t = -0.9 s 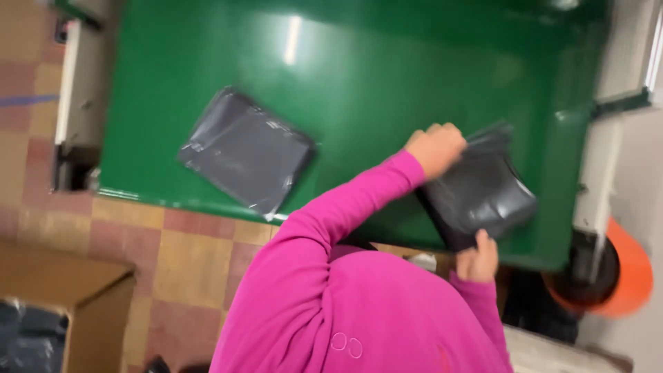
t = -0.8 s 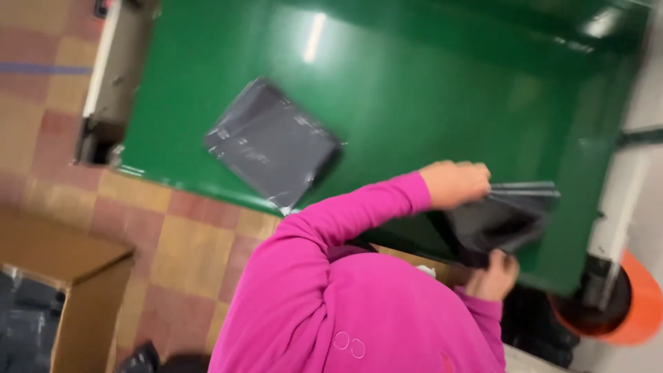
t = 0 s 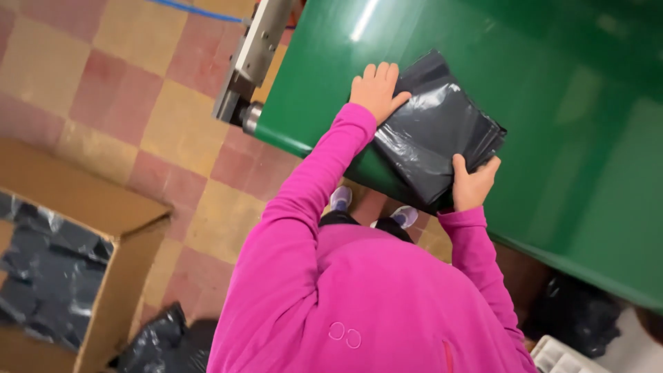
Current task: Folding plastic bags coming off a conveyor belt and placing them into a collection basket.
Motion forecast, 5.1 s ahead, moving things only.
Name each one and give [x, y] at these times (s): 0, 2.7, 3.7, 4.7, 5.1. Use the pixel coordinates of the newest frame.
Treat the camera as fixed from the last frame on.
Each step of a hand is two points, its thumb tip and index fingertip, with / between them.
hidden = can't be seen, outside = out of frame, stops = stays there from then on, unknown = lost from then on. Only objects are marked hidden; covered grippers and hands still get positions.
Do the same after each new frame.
black plastic bag: hidden hidden outside outside [395, 5]
left hand: [409, 94]/[392, 72] outside [313, 164]/[322, 161] outside [278, 33]/[268, 37]
right hand: [457, 156]/[487, 150] outside [533, 241]/[516, 229] [490, 67]/[484, 64] [443, 95]/[450, 87]

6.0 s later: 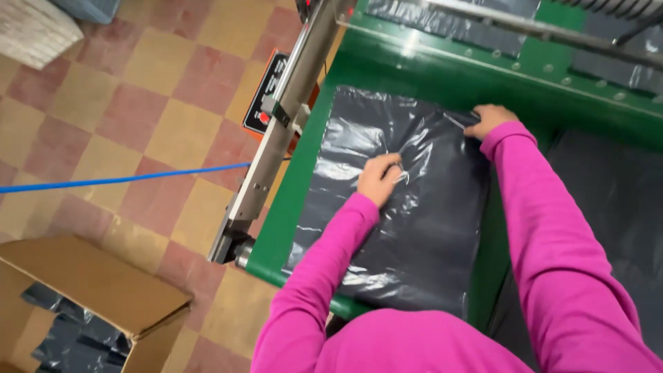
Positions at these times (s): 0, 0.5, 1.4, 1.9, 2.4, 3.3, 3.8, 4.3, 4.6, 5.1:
black plastic bag: [399, 202] [409, 252] [444, 279] [433, 284] [438, 245] stops
black plastic bag: [611, 238] [611, 238] [611, 238] [611, 238] [652, 292] [596, 234] outside outside [641, 305] outside
left hand: [400, 174]/[397, 158] [316, 171]/[328, 164] [399, 236]/[394, 263] [442, 262]/[434, 239] [610, 250]/[613, 224] [567, 153]/[578, 130] [529, 206]/[558, 216] [597, 302]/[594, 268] [554, 341]/[552, 336] [634, 291]/[601, 283]
right hand: [465, 132]/[473, 116] [465, 324]/[461, 320] [428, 342]/[423, 331] outside outside [657, 165]/outside outside outside [598, 363]/[603, 337] outside/[655, 359]

